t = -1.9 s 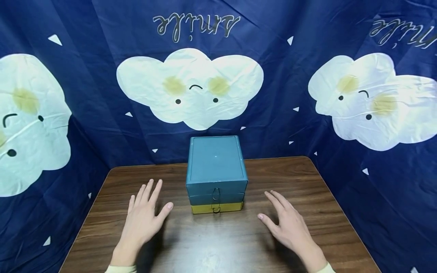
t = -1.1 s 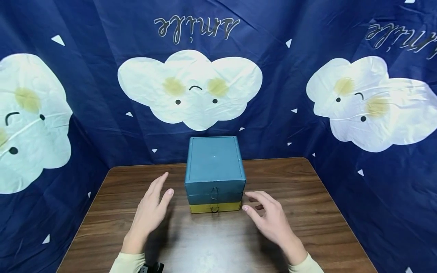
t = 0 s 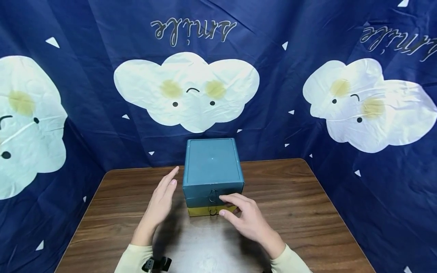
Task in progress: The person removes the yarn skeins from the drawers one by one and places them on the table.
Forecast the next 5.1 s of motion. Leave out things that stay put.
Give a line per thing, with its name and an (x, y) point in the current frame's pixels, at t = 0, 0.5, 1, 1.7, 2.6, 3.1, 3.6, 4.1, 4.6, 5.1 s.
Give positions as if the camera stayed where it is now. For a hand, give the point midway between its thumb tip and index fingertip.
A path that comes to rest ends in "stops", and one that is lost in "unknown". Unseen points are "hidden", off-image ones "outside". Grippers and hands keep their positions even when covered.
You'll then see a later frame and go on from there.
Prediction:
teal plastic drawer with loop handle: (214, 190) (214, 190) (214, 190) (214, 191) (215, 196) (214, 201) (215, 205) stops
left hand: (170, 174) (175, 174) (179, 173) stops
right hand: (214, 206) (209, 207) (207, 207) (208, 207) (208, 214) (208, 223) (210, 231) (211, 237) (211, 236) (215, 227)

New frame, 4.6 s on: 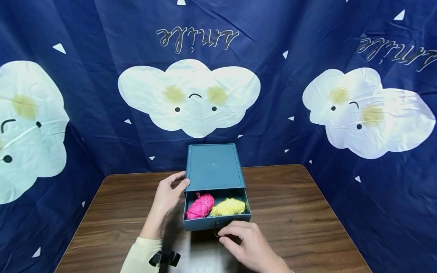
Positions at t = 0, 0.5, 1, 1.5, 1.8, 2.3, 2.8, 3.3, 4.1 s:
right hand: (212, 239) (216, 230) (221, 219) (222, 206) (220, 205) (217, 204) (215, 208) (216, 211) (221, 212)

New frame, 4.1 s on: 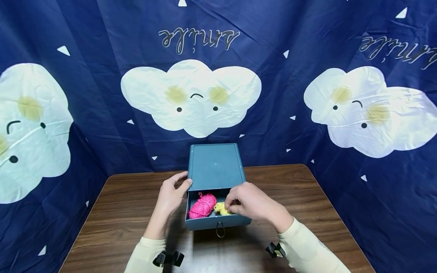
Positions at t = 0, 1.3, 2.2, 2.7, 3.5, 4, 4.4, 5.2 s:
yellow yarn skein: (227, 209) (238, 193) (259, 188) (262, 191) (261, 202) (259, 206) (260, 207) (258, 209)
right hand: (222, 212) (233, 193) (254, 186) (257, 188) (256, 199) (253, 203) (253, 203) (256, 196)

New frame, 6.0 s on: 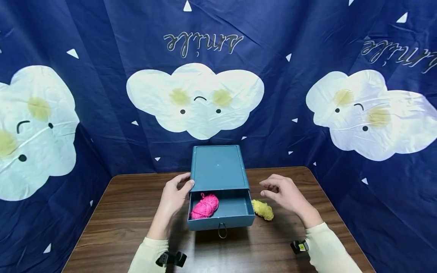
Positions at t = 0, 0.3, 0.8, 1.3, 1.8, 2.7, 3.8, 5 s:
right hand: (255, 190) (253, 188) (247, 189) (239, 192) (225, 200) (207, 207) (208, 213) (210, 212)

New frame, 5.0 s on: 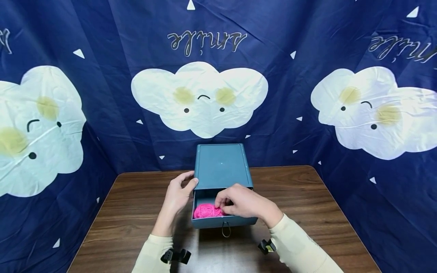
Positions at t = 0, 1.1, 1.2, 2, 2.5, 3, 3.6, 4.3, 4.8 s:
pink yarn skein: (209, 212) (228, 205) (232, 203) (257, 195) (272, 195) (281, 196) (286, 201) (285, 204) (282, 205)
right hand: (214, 210) (231, 200) (235, 198) (262, 190) (278, 190) (287, 191) (290, 198) (288, 203) (286, 207)

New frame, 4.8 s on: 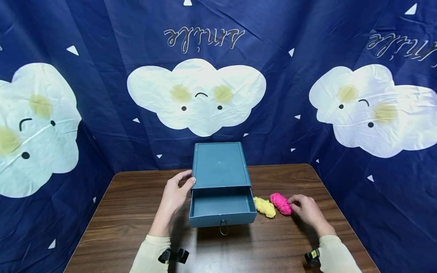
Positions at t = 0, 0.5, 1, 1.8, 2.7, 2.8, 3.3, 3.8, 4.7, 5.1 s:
right hand: (285, 205) (286, 204) (280, 201) (269, 204) (260, 219) (258, 222) (251, 229) (244, 234) (231, 236) (226, 238)

